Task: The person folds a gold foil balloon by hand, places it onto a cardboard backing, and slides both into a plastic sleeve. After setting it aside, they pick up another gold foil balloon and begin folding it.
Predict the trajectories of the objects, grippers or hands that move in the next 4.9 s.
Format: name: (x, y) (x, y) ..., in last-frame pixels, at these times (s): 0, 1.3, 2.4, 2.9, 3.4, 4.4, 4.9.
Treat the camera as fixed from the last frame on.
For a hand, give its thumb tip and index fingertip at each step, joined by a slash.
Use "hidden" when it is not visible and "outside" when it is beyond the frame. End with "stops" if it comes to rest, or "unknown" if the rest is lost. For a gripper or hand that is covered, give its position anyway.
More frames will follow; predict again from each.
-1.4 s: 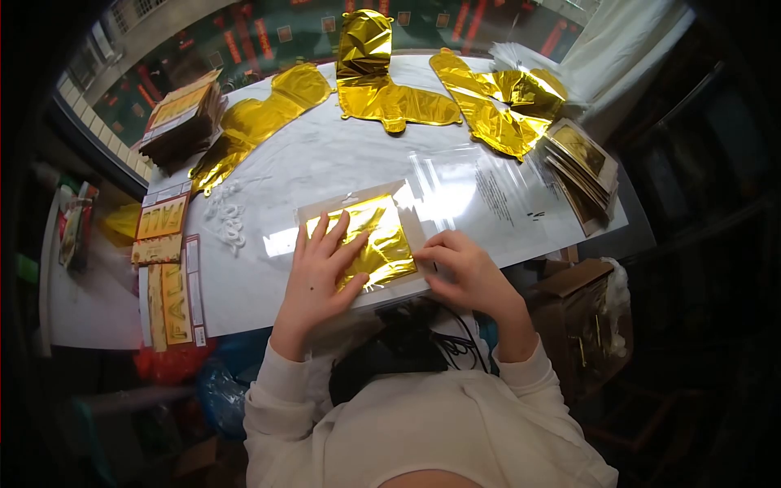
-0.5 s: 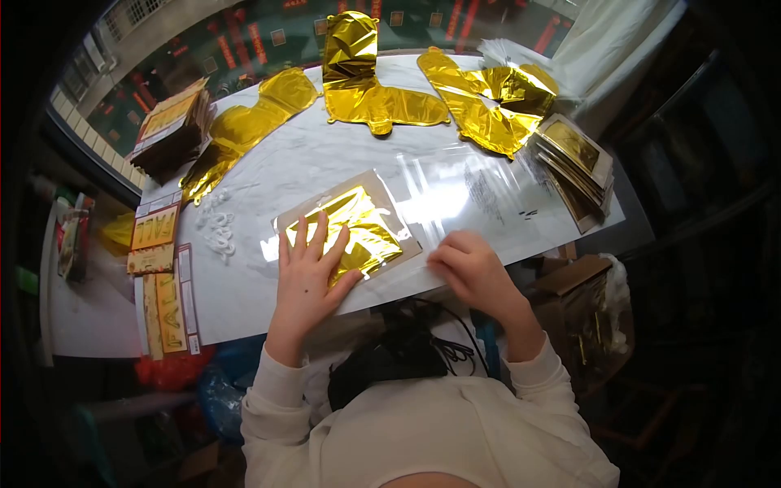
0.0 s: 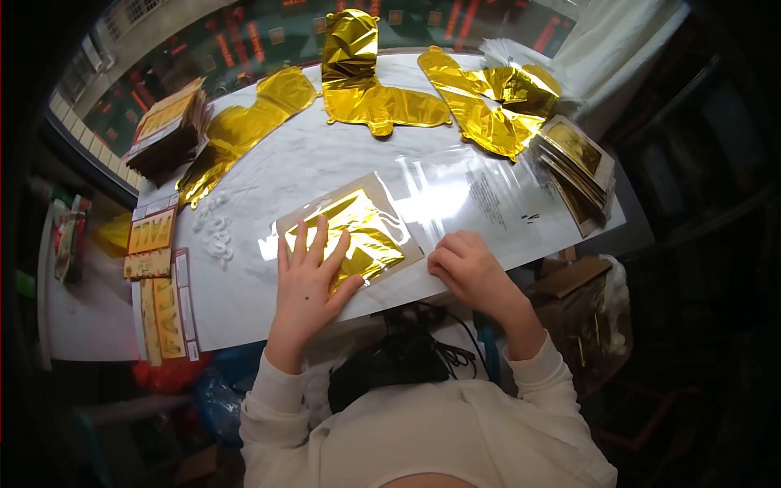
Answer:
packaged gold balloon on cardboard in clear sleeve: (349, 237) (353, 245) (353, 262) (351, 266) (600, 118) (576, 132) (576, 132)
left hand: (357, 279)/(346, 233) (358, 289)/(351, 242) (325, 314)/(313, 306) (279, 317)/(279, 307) (252, 448)/(259, 457) unknown
right hand: (433, 271)/(437, 266) (492, 296)/(497, 284) (416, 283)/(415, 277) (395, 310)/(377, 295) (608, 161)/(609, 144) unknown

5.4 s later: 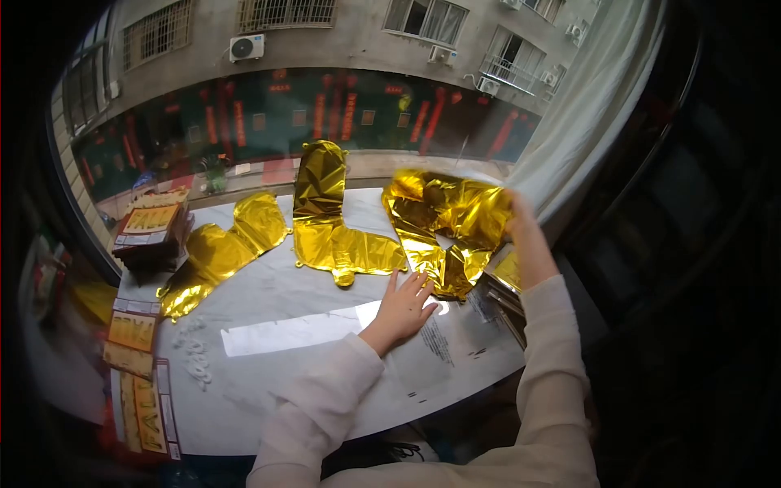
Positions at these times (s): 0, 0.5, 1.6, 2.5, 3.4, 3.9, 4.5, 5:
gold foil letter A balloon: (449, 226) (447, 169) (340, 361) stops
gold foil letter L balloon: (325, 234) (325, 234) (325, 234) (322, 232) (323, 232) (457, 136) (473, 261) (469, 255)
left hand: (434, 305)/(430, 283) (407, 268)/(411, 256) (278, 287)/(289, 275) (339, 303)/(333, 276) (341, 304)/(335, 278) (339, 302)/(336, 276) (347, 325)/(349, 247) (315, 317)/(319, 293)
right hand: (505, 189)/(501, 189) (454, 257)/(440, 239) (348, 293)/(346, 282) (350, 271)/(349, 269) (349, 257)/(355, 263) (524, 158)/(519, 150) (557, 164)/(527, 174) (545, 192)/(525, 161)

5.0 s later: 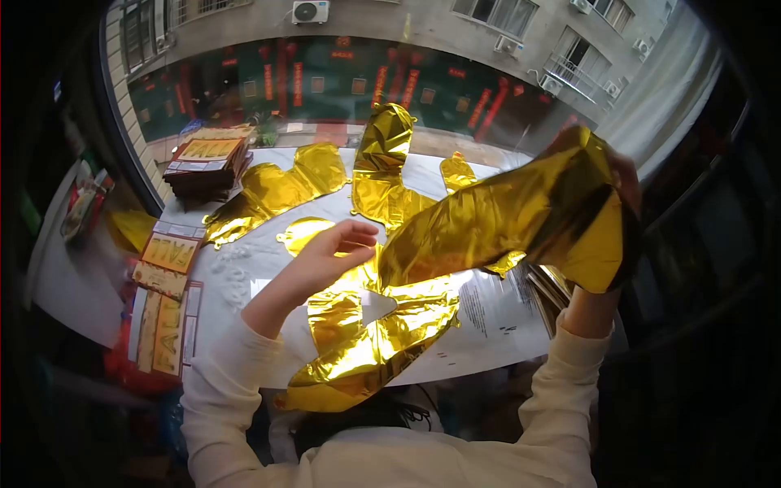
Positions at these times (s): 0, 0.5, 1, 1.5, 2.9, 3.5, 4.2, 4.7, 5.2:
gold foil letter L balloon: (531, 213) (336, 293) (324, 289) (351, 325) (343, 325) (306, 334) stops
left hand: (371, 254)/(377, 235) (300, 249)/(314, 234) (261, 289)/(278, 241) (271, 327)/(253, 281) (252, 319)/(248, 301) (207, 239)/(206, 224) (219, 252)/(212, 232) (207, 247)/(199, 227) (229, 252)/(230, 235)
right hand: (601, 174)/(587, 144) (343, 231)/(322, 187) (415, 336)/(397, 318) (442, 290)/(458, 259) (447, 294)/(445, 278) (249, 232)/(250, 232) (240, 236)/(245, 233) (240, 227)/(241, 225) (240, 210)/(245, 205)

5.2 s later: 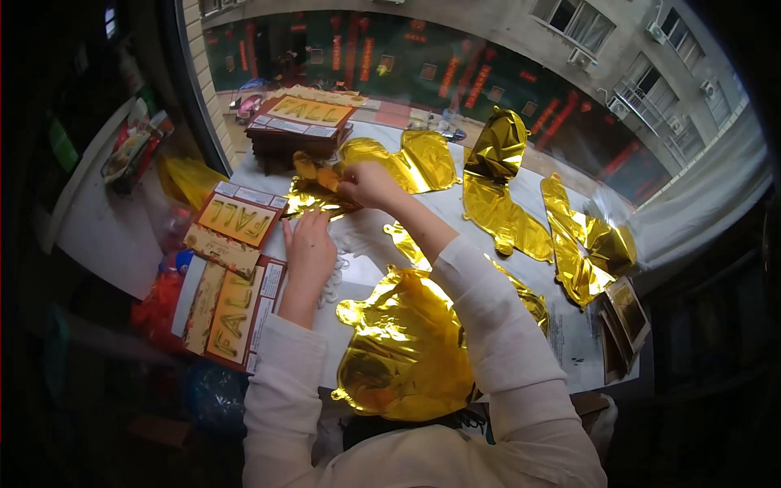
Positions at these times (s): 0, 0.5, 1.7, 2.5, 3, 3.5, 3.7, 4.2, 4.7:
gold foil letter F balloon: (381, 165) (477, 135) (618, 217) (543, 365) (438, 323) (433, 328) (429, 327) (424, 327) (422, 326)
left hand: (320, 231)/(324, 213) (328, 225)/(326, 215) (547, 404)/(521, 327) (357, 394)/(366, 383) (389, 289)/(384, 270) (356, 295)/(359, 274) (341, 327)/(355, 309) (339, 339)/(355, 317) (336, 340)/(353, 317)
right hand: (340, 187)/(346, 182) (555, 123)/(547, 115) (710, 264)/(705, 224) (656, 346)/(661, 333) (551, 312)/(550, 307) (489, 335)/(488, 307) (475, 339)/(471, 310) stops

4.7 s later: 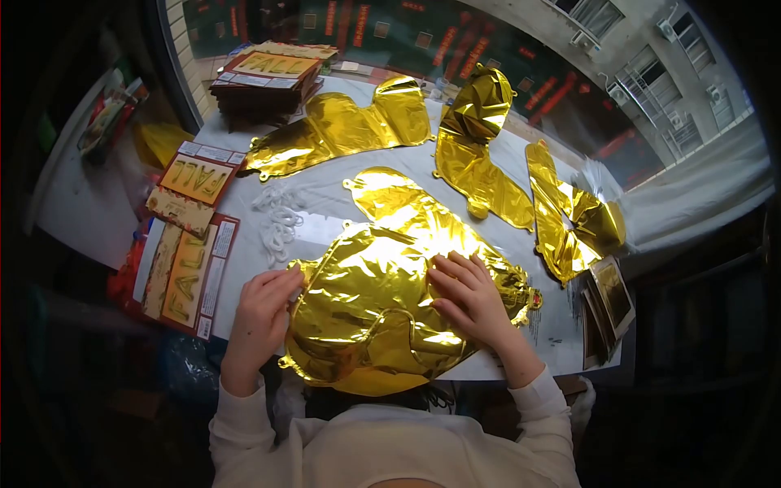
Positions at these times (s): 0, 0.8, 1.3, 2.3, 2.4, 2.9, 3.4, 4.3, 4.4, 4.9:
gold foil letter F balloon: (378, 290) (390, 292) (409, 269) (406, 274) (406, 275) (411, 275) (405, 275) (415, 280) (419, 280) (406, 276)
left hand: (283, 302)/(300, 278) (291, 351)/(307, 333) (349, 221)/(361, 216) (361, 302)/(369, 260) (361, 305)/(368, 261) (336, 281)/(335, 233) (311, 264)/(299, 224) (392, 313)/(405, 271) (389, 307)/(405, 268) (362, 287)/(367, 244)

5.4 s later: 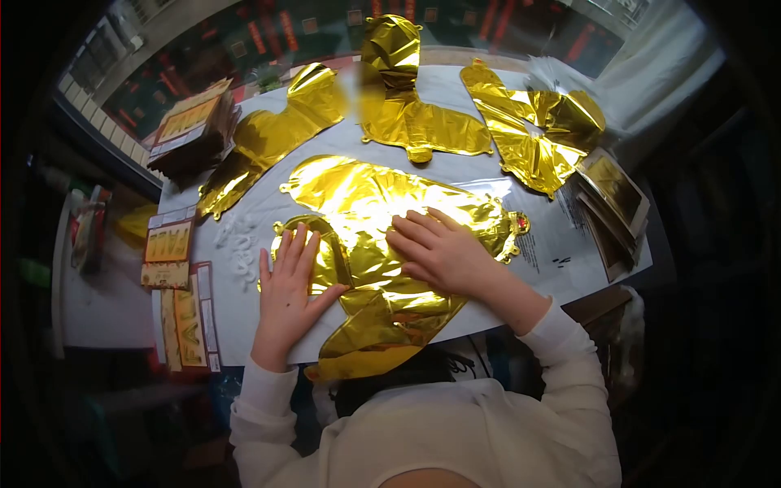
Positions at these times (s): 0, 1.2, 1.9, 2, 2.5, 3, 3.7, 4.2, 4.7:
gold foil letter A balloon: (372, 198) (369, 224) stops
gold foil letter F balloon: (364, 254) (277, 249) (286, 257) (286, 257) (286, 257) (293, 257) (286, 260) (286, 260) (282, 249)
right hand: (406, 270)/(392, 237) (388, 239)/(389, 221) (399, 211)/(399, 207) (399, 213)/(399, 209) (397, 220)/(397, 212) (397, 222)/(398, 212) (393, 228)/(397, 213) stops

